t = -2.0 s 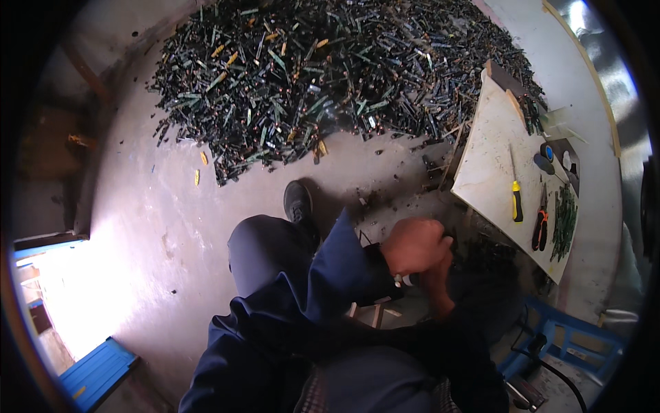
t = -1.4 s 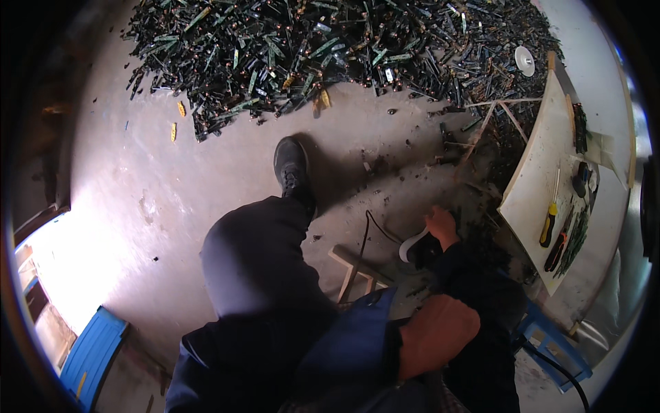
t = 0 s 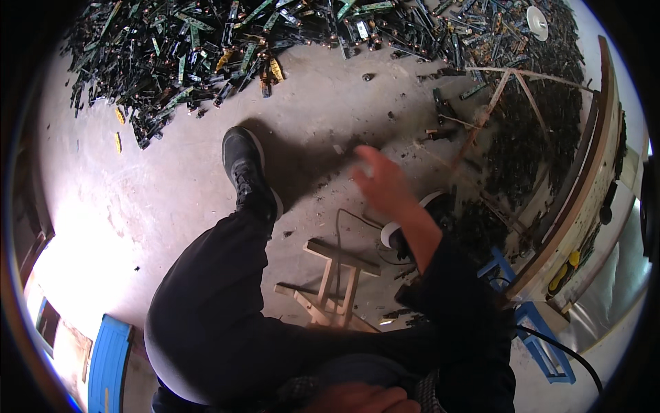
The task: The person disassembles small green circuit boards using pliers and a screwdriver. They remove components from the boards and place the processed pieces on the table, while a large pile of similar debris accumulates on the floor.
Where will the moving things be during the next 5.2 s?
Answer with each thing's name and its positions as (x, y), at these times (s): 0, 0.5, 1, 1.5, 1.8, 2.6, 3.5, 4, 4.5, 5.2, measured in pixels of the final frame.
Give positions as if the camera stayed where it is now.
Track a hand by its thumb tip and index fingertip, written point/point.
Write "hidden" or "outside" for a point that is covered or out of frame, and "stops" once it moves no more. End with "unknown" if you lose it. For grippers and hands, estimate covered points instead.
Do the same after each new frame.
green circuit board in black casing: (440, 134) (440, 134) (440, 134) (429, 175) (397, 199) (508, 345) (426, 373) (407, 354) (422, 355) (424, 357)
left hand: outside (418, 403)/(400, 393) (424, 385)/(410, 377) (430, 383)/(416, 377) (411, 374)/(397, 375) (425, 364)/(417, 365) (362, 311)/(378, 321) (383, 324)/(385, 334) (389, 328)/(384, 337) (396, 333)/(391, 336)
right hand: (352, 173)/(362, 154) (429, 180)/(444, 164) (421, 157)/(433, 130) (421, 170)/(425, 166) (396, 187)/(392, 186) (457, 332)/(466, 342) (448, 360)/(443, 351) (423, 344)/(421, 347) (433, 345)/(438, 351) (435, 351)/(447, 346)

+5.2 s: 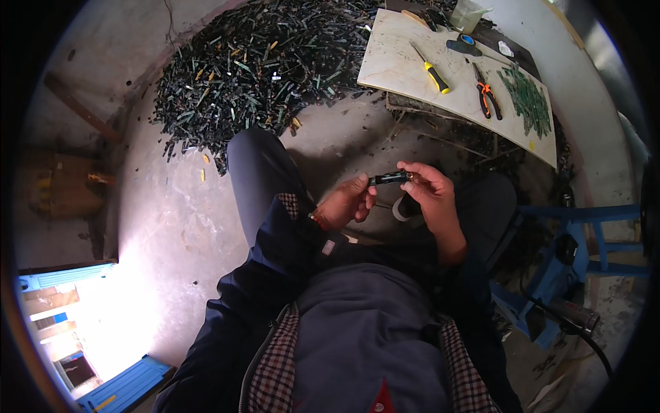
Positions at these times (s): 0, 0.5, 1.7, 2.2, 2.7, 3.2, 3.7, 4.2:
left hand: (363, 174)/(372, 195) (367, 176)/(377, 193) (370, 180)/(378, 196) (373, 186)/(379, 194) stops
right hand: (408, 185)/(406, 166) (419, 171)/(410, 160) (420, 172)/(412, 159) (422, 173)/(416, 162) (420, 175)/(418, 163) (417, 173)/(411, 163) stops

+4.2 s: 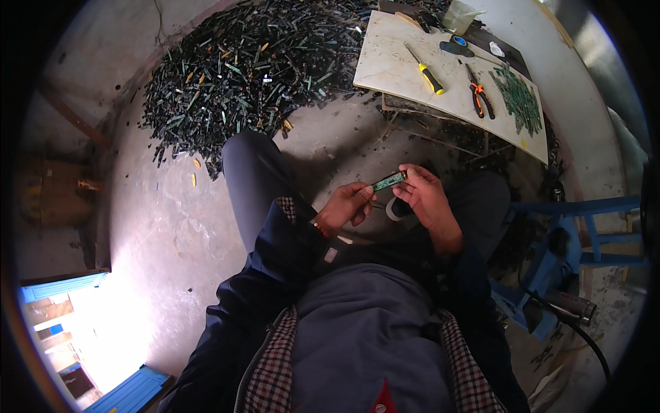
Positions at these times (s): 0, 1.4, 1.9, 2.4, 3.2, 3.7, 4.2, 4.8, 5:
green circuit board in black casing: (388, 182) (386, 175) (470, 73) (444, 19) (435, 19) hidden hidden hidden hidden
left hand: (372, 188)/(375, 200) (373, 188)/(377, 208) (379, 164)/(381, 184) (389, 163)/(383, 176) (382, 179)/(372, 184) (401, 181)/(390, 180) (389, 187)/(381, 184) (356, 170)/(353, 168) (356, 168)/(353, 167)
right hand: (410, 171)/(402, 168) (385, 183)/(380, 183) (468, 81)/(462, 75) (447, 21)/(448, 24) (458, 165)/(453, 165) (432, 177)/(429, 183) (419, 163)/(419, 162) (412, 141)/(410, 131) (406, 138)/(401, 128)

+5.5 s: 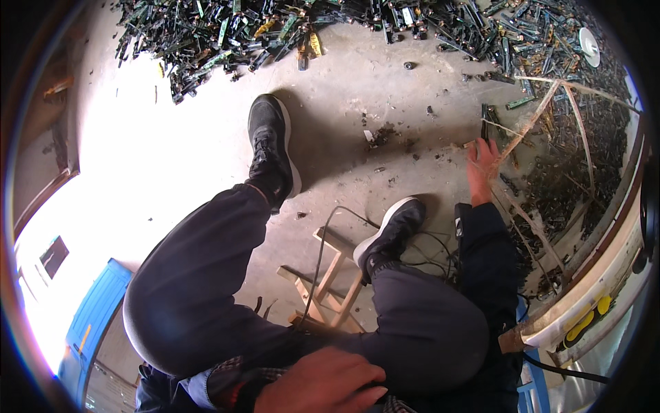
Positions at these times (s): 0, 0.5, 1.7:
dark narrow circuit board: (485, 123) (447, 218) (369, 350)
left hand: (379, 396)/(379, 381) (390, 410)/(388, 392) (328, 319)/(351, 323)
right hand: (474, 147)/(480, 139) (450, 225)/(457, 219) (390, 344)/(392, 333)

